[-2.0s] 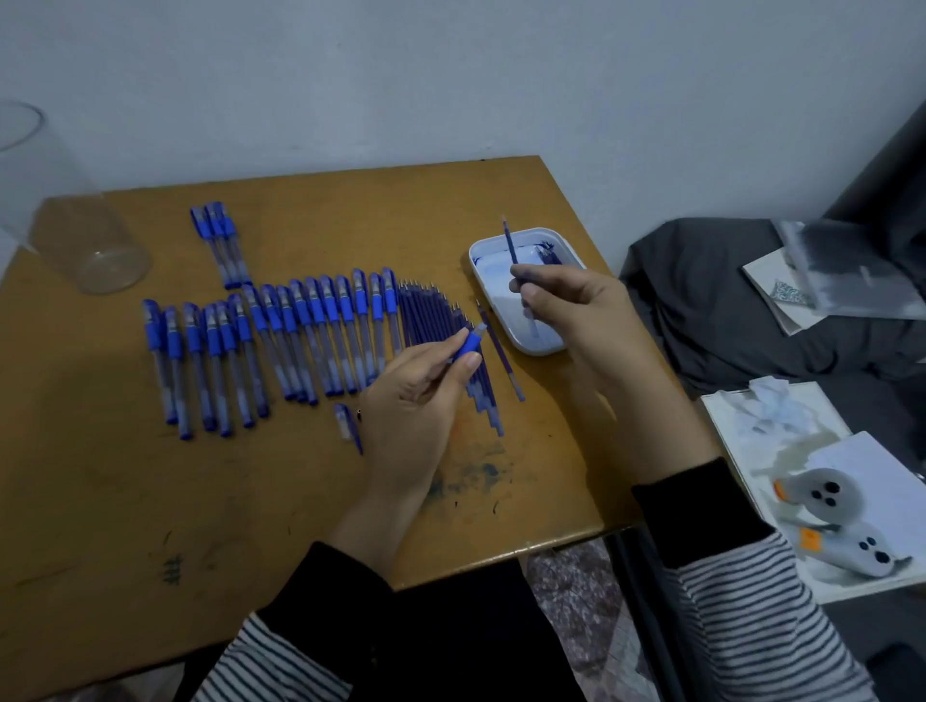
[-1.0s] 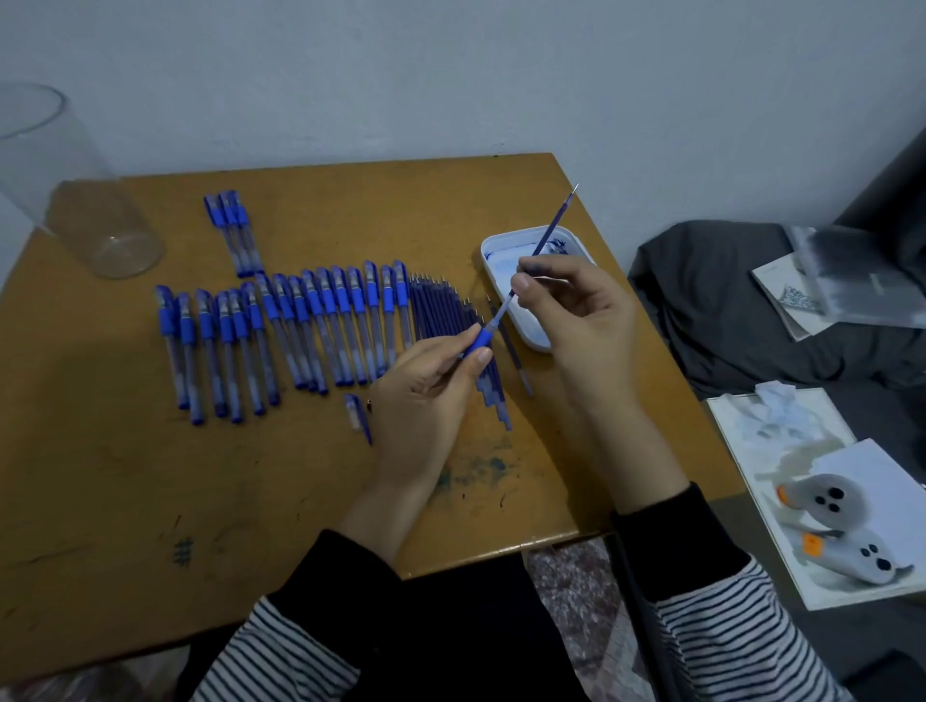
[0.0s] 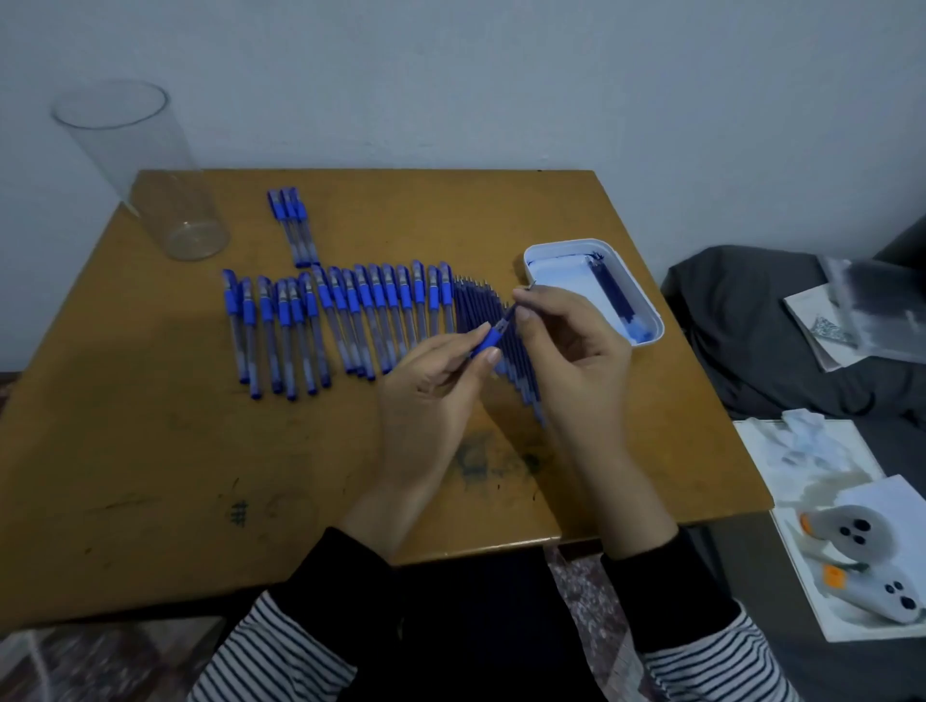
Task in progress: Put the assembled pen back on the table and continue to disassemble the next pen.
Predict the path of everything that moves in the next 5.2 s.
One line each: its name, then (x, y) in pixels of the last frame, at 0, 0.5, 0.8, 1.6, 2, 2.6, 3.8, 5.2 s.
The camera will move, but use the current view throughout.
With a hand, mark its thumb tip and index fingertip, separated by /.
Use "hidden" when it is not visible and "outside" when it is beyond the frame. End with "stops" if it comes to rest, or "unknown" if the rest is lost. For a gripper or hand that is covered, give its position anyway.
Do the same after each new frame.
blue gel pen: (476, 353) (389, 374) (348, 397) (334, 408) (333, 408) (338, 411) (339, 418) (322, 402)
blue ink refill: (508, 316) (425, 335) (390, 357) (379, 367) hidden hidden hidden hidden
clear pen cap with blue clip: (403, 406) (403, 406) (403, 406) (403, 406) (403, 406) (403, 406) (403, 406) (392, 341)
silver pen tip cone: hidden (413, 397) (413, 397) (407, 374) (382, 362) (378, 377) (380, 392) (358, 365)
left hand: (493, 354)/(480, 316) (408, 372)/(399, 335) (368, 390)/(361, 359) (355, 403)/(345, 368) (355, 406)/(346, 372) (360, 408)/(351, 376) (366, 416)/(358, 383) (342, 398)/(331, 371)
right hand: (530, 314)/(518, 296) (483, 358)/(472, 329) (438, 399)/(430, 374) (419, 378)/(411, 361) (396, 365)/(385, 347) (384, 385)/(368, 360) (385, 384)/(380, 373) (398, 334)/(407, 316)

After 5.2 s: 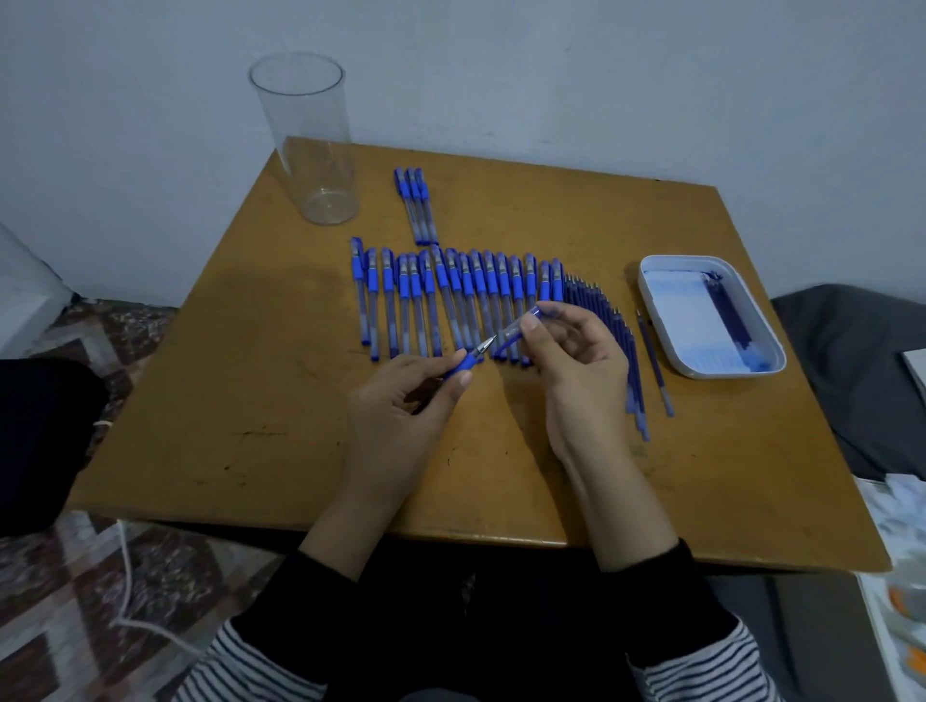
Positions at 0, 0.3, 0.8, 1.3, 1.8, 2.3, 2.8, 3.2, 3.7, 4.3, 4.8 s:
blue gel pen: (446, 375) (445, 372) (445, 364) (420, 336) (342, 281) (348, 282) (355, 300) (352, 292) stops
clear pen cap with blue clip: (518, 329) (483, 338) (470, 331) (434, 293) (344, 230) (345, 237) (346, 254) stops
blue gel pen: (427, 206) (427, 206) (427, 206) (427, 206) (427, 206) (427, 206) (427, 206) (427, 206) (427, 206) (445, 212) (442, 265)
clear pen cap with blue clip: (420, 180) (420, 180) (420, 180) (420, 180) (420, 180) (420, 180) (420, 180) (420, 180) (420, 180) (430, 183) (420, 211)
left hand: (463, 374)/(456, 347) (460, 370)/(455, 346) (448, 367)/(444, 341) (422, 338)/(417, 308) (314, 276)/(299, 241) (316, 273)/(298, 242) (318, 275)/(297, 242) (331, 268)/(314, 238) (396, 278)/(383, 240) (401, 293)/(390, 246) (398, 250)/(391, 207)
right hand: (526, 322)/(535, 306) (492, 337)/(498, 320) (476, 337)/(485, 320) (442, 291)/(447, 281) (344, 225)/(353, 219) (339, 230)/(344, 226) (338, 247)/(340, 238) (376, 208)/(368, 201) (426, 215)/(427, 203) (444, 222)/(442, 209) (450, 269)/(444, 246)

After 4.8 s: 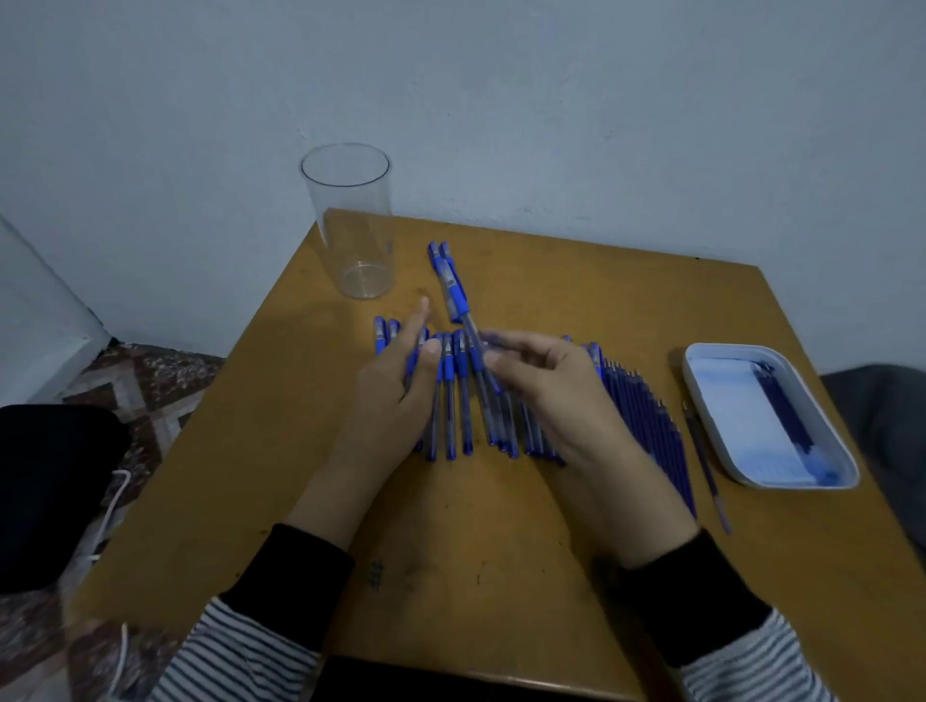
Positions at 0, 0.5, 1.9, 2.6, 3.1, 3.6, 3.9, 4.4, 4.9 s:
blue gel pen: (476, 347) (473, 387) (496, 457) (486, 453) (473, 455) (474, 470) (479, 478) (488, 486) (488, 490)
clear pen cap with blue clip: (457, 295) (480, 326) (529, 431) (555, 418) (534, 478) (520, 485) (531, 494) stops
silver pen tip cone: hidden hidden hidden (523, 424) (522, 445) (528, 457) (536, 470) (537, 488) (541, 489)
left hand: (434, 340)/(429, 295) (473, 370)/(468, 329) (495, 461)/(519, 421) (495, 460)/(505, 410) (478, 461)/(492, 428) (489, 479)/(496, 445) (493, 488)/(503, 453) (498, 496)/(510, 462) (502, 501)/(510, 465)
right hand: (488, 361)/(482, 335) (523, 433)/(522, 403) (540, 438)/(548, 422) (572, 422)/(579, 408) (538, 485)/(546, 470) (537, 482)/(543, 459) (542, 485)/(547, 452) (542, 492)/(538, 477) (541, 492)/(539, 481)

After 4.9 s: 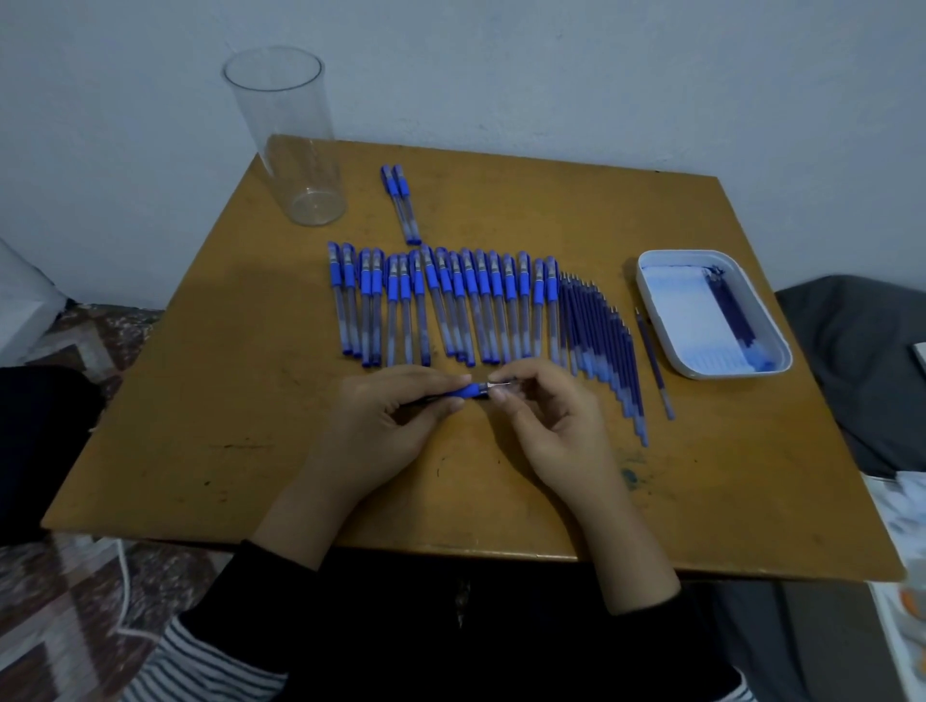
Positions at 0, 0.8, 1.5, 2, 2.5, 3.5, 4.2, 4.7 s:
blue gel pen: (444, 394) (444, 394) (438, 387) (438, 387) (441, 389) (446, 378) (496, 335) (497, 334)
silver pen tip cone: (492, 385) (494, 385) (524, 375) (517, 385) stops
blue ink refill: hidden hidden (487, 374) (485, 375) (489, 379) (553, 340) (591, 329) (579, 329)
left hand: (457, 400)/(462, 367) (452, 400)/(459, 368) (445, 390)/(453, 362) (445, 391)/(452, 362) (447, 395)/(457, 365) (453, 381)/(461, 351) (511, 333)/(514, 302) (512, 333)/(511, 299)
right hand: (493, 390)/(489, 378) (490, 395)/(488, 375) (524, 384)/(519, 363) (515, 393)/(510, 373) (517, 384)/(515, 357) (591, 333)/(599, 310) (598, 303)/(587, 292) (581, 301)/(575, 292)

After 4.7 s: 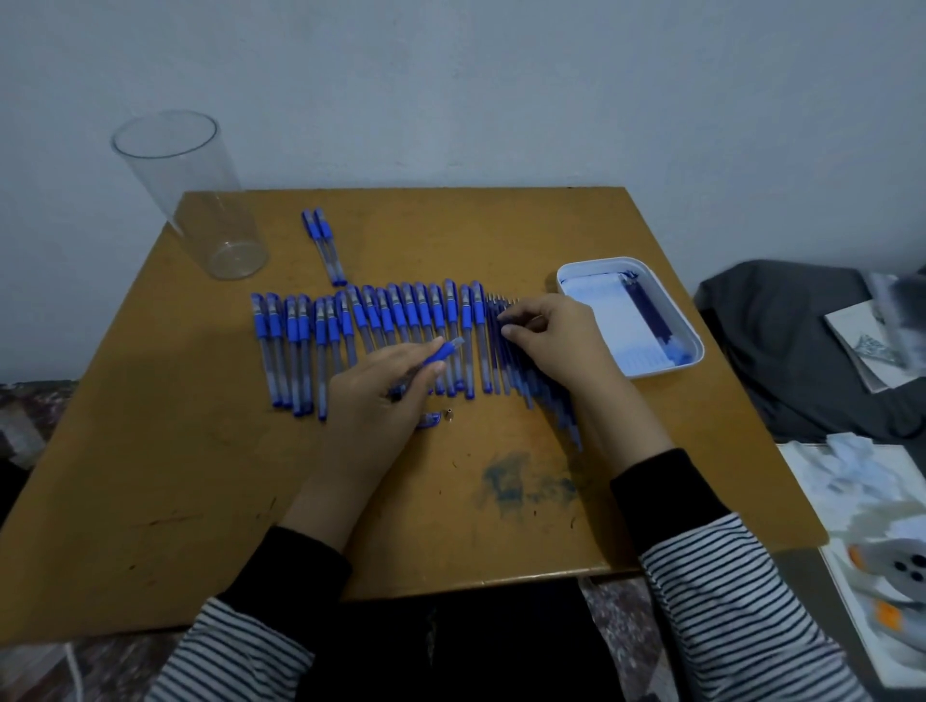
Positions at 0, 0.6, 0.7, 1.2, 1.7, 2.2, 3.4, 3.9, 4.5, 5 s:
blue gel pen: (422, 366) (509, 369) (527, 375) (549, 367) (548, 368) (548, 367) (549, 370) (542, 366) (515, 377) (430, 404)
blue ink refill: hidden hidden hidden hidden (619, 311) (617, 311) (612, 286) (616, 287) (570, 316) (472, 362)
left hand: (437, 363)/(431, 330) (530, 374)/(516, 337) (548, 376)/(535, 339) (570, 368)/(559, 332) (567, 369)/(556, 333) (566, 372)/(556, 335) (569, 371)/(558, 335) (562, 365)/(551, 329) (536, 376)/(525, 337) (451, 403)/(439, 364)
right hand: (506, 320)/(500, 312) (629, 310)/(624, 297) (650, 320)/(645, 303) (665, 339)/(653, 328) (633, 333)/(631, 323) (629, 333)/(619, 322) (603, 304)/(603, 285) (589, 322)/(586, 315) (566, 335)/(573, 303) (483, 380)/(471, 358)

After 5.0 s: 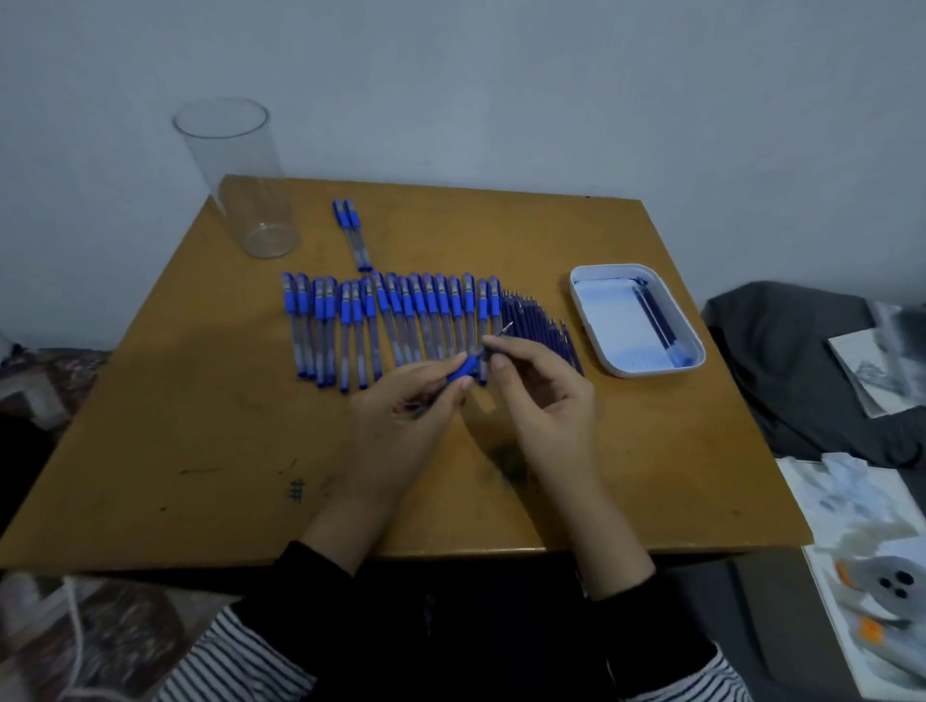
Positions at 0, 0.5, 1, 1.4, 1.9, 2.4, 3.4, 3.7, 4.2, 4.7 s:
blue gel pen: (447, 381) (411, 391) (383, 396) (385, 399) (386, 403) (388, 407) (391, 410) (392, 412) (391, 415) (372, 398)
silver pen tip cone: (460, 398) (460, 398) (460, 397) (459, 394) (452, 364) (434, 382) (440, 382) (441, 388) (436, 392) (412, 368)
blue ink refill: (489, 344) (453, 358) (428, 363) (428, 369) (432, 372) hidden hidden hidden hidden hidden
left hand: (466, 381)/(458, 345) (431, 390)/(425, 356) (399, 397)/(393, 365) (402, 399)/(397, 366) (405, 405)/(401, 371) (408, 407)/(404, 376) (409, 411)/(407, 382) (409, 413)/(406, 382) (408, 415)/(406, 385) (387, 397)/(384, 368)
right hand: (498, 362)/(489, 341) (487, 374)/(474, 355) (459, 403)/(461, 377) (462, 397)/(458, 383) (457, 372)/(452, 350) (434, 383)/(427, 374) (438, 390)/(429, 376) (438, 394)/(427, 377) (438, 391)/(430, 377) (447, 400)/(446, 373)

